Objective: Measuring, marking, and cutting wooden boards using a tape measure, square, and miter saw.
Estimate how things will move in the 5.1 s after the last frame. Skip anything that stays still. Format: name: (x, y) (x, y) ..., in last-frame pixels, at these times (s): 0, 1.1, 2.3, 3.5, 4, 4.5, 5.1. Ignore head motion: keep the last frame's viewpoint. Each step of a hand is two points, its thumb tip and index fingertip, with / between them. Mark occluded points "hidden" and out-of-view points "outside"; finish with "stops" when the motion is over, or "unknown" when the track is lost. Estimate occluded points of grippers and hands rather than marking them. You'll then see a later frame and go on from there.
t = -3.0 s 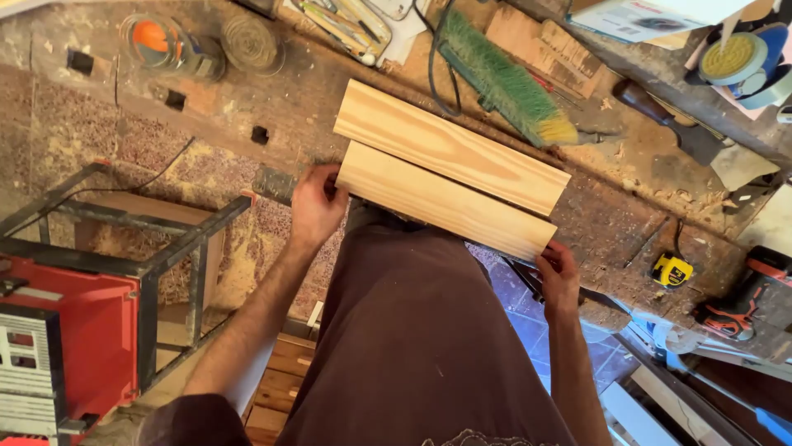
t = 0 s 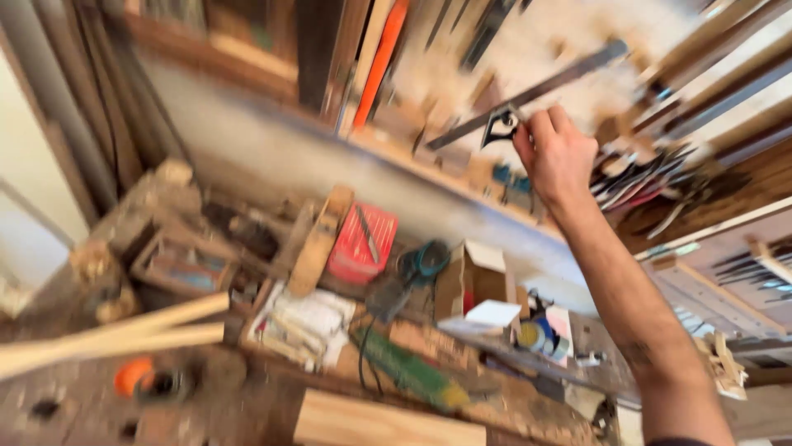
pine board with arched grain: (390, 424) (390, 424) (390, 424) (390, 424) (390, 424) (373, 410) outside
combination square: (507, 114) outside outside outside outside outside outside
right hand: (522, 129)/(532, 136) outside outside outside outside/(305, 438) (336, 437)/(340, 375) outside/(436, 433)

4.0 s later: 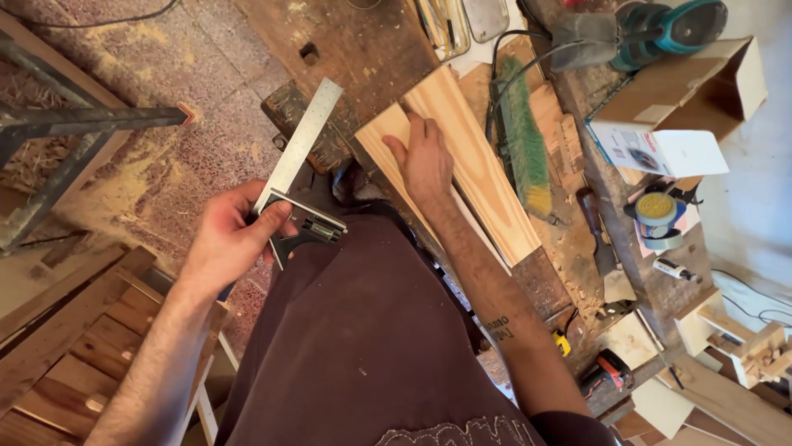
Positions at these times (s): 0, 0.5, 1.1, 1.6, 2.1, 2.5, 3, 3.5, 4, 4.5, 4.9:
pine board with arched grain: (479, 167) (472, 148) (543, 235) (524, 256) (523, 266) (532, 272) (585, 286) (622, 299) (633, 291) (614, 283) (671, 264)
combination square: (278, 198) (288, 170) (469, 213) (460, 221) (461, 222) (464, 223) (548, 219) (634, 220) (643, 212) (623, 205) (574, 155)
left hand: (289, 205)/(289, 214) (298, 181)/(297, 191) (459, 240)/(445, 224) (458, 237)/(429, 240) (457, 242)/(430, 251) (462, 241)/(429, 255) (527, 233)/(474, 240) (607, 239)/(557, 237) (614, 231)/(576, 226) (591, 223)/(552, 227) (589, 178)/(578, 184)
right hand: (382, 139)/(410, 117) (437, 139)/(482, 82) (502, 277)/(621, 199) (481, 295)/(594, 205) (473, 304)/(586, 210) (475, 304)/(596, 212) (526, 316)/(684, 236) (576, 321)/(747, 259) (584, 315)/(760, 252) (567, 298)/(736, 242) (711, 248)/(787, 219)

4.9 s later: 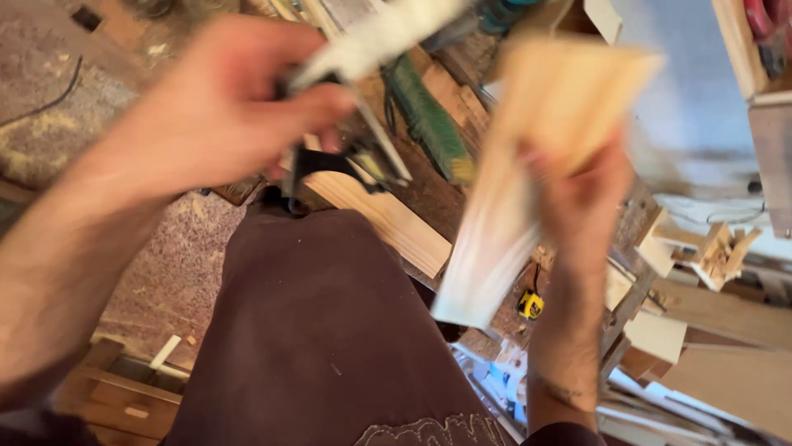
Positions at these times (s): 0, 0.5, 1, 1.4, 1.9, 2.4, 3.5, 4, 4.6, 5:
pine board with arched grain: (532, 180) (573, 254) (397, 332) (400, 335) (444, 325) (495, 249) (462, 272) (463, 270) (642, 236) outside
combination square: (332, 87) (343, 152) (418, 285) (442, 295) (441, 260) (405, 154) (398, 180) (395, 175) (693, 29) hidden
left hand: (354, 104)/(354, 114) (342, 176)/(345, 178) (459, 280)/(455, 285) (490, 291)/(504, 301) (471, 268)/(478, 274) (413, 166)/(392, 178) (391, 189)/(369, 201) (387, 186)/(362, 196) (658, 83)/(597, 68) unknown
right hand: (535, 149)/(588, 102) (671, 189)/(653, 189) (441, 252)/(431, 252) (438, 260)/(436, 260) (475, 317)/(461, 308) (524, 259)/(526, 282) (475, 290)/(484, 306) (474, 287)/(478, 302) (647, 293)/(645, 320) outside

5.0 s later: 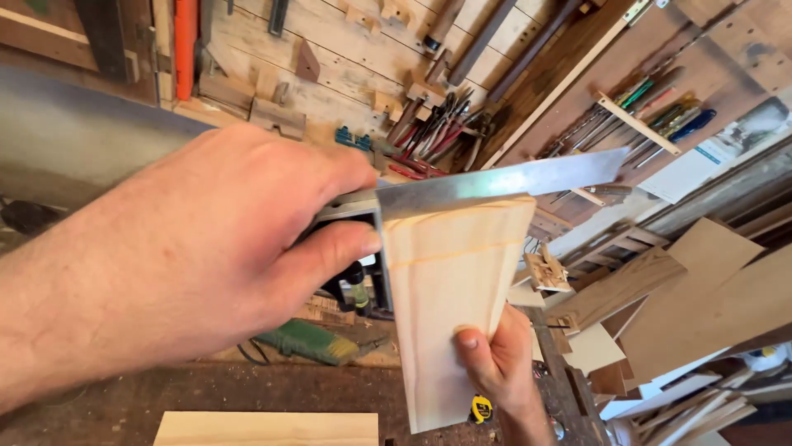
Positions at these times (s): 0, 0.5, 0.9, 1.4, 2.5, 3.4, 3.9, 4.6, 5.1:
pine board with arched grain: (448, 304) (463, 304) (403, 325) (283, 424) (269, 408) (269, 408) (207, 428) (259, 413) (241, 437)
combination square: (376, 208) (402, 210) (329, 235) outside (86, 425) (82, 429) stops
left hand: (367, 239)/(326, 241) (387, 237)/(357, 238) (308, 264)/(291, 268) (99, 440)/outside (89, 411)/(55, 408) (145, 429)/(147, 426) (123, 436)/(127, 429) (153, 403)/(153, 398) outside
right hand: (470, 337)/(487, 349) (479, 337)/(495, 353) (416, 333)/(434, 345) (272, 397)/(270, 395) (194, 361)/(194, 360) (152, 439)/(148, 432) outside/(183, 390) outside/(221, 377) outside/(166, 406)

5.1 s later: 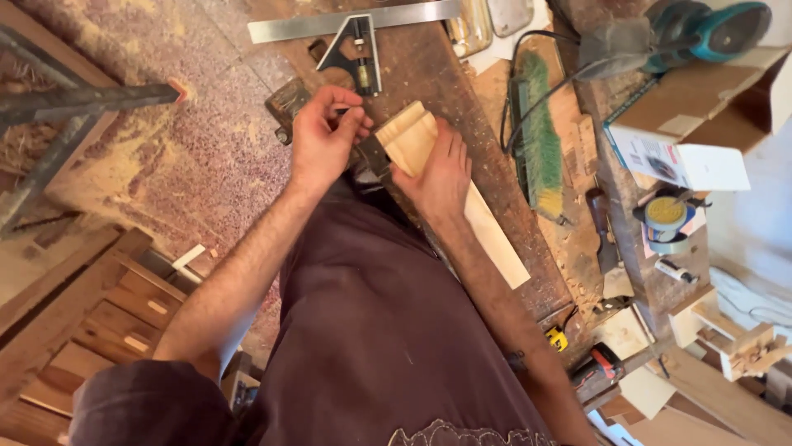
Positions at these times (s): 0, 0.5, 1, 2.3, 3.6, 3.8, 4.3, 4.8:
pine board: (476, 211) (452, 160) (492, 207) (450, 226) (490, 214) stops
pine board with arched grain: (445, 198) (460, 196) (471, 202) (477, 214) (498, 243) (496, 280) (564, 413) outside
left hand: (358, 109)/(359, 102) (419, 131)/(421, 132) (403, 103)/(405, 100) (444, 140)/(452, 119) (464, 194)/(477, 164) (453, 232)/(455, 210) (487, 338)/(491, 316) outside
right hand: (394, 172)/(439, 117) (413, 200)/(480, 143) (415, 175)/(468, 121) (519, 282)/(526, 290) (524, 311)/(546, 308) (535, 343)/(547, 338) outside outside

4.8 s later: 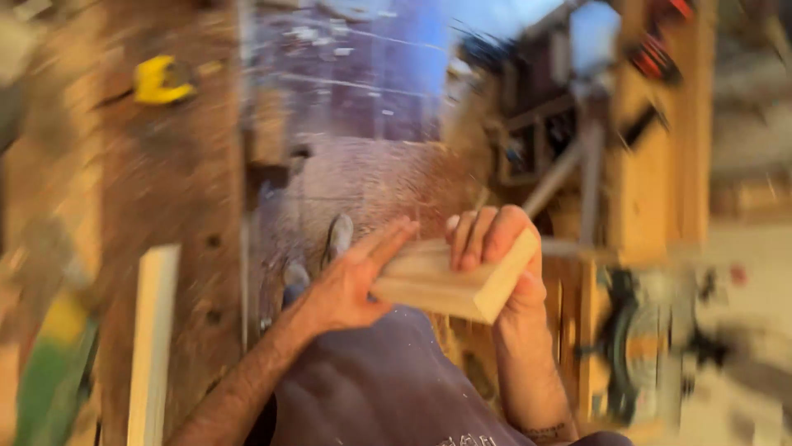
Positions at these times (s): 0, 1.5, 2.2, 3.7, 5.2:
pine board: (153, 347) (157, 360) (146, 358) (134, 373) (134, 373)
pine board with arched grain: (452, 275) (216, 375) (195, 383) stops
yellow tape measure: (162, 81) (162, 81) (162, 81) (290, 197) (185, 205)
thin dark pencil: (152, 116) (152, 116) (152, 116) (91, 125) outside
left hand: (404, 300)/(414, 230) (243, 373)/(166, 382) outside (111, 123)/(111, 127) outside
right hand: (531, 293)/(494, 260) (156, 269)/(154, 251) (140, 273)/(113, 264) (206, 221)/(235, 209) (149, 265)/(158, 253)

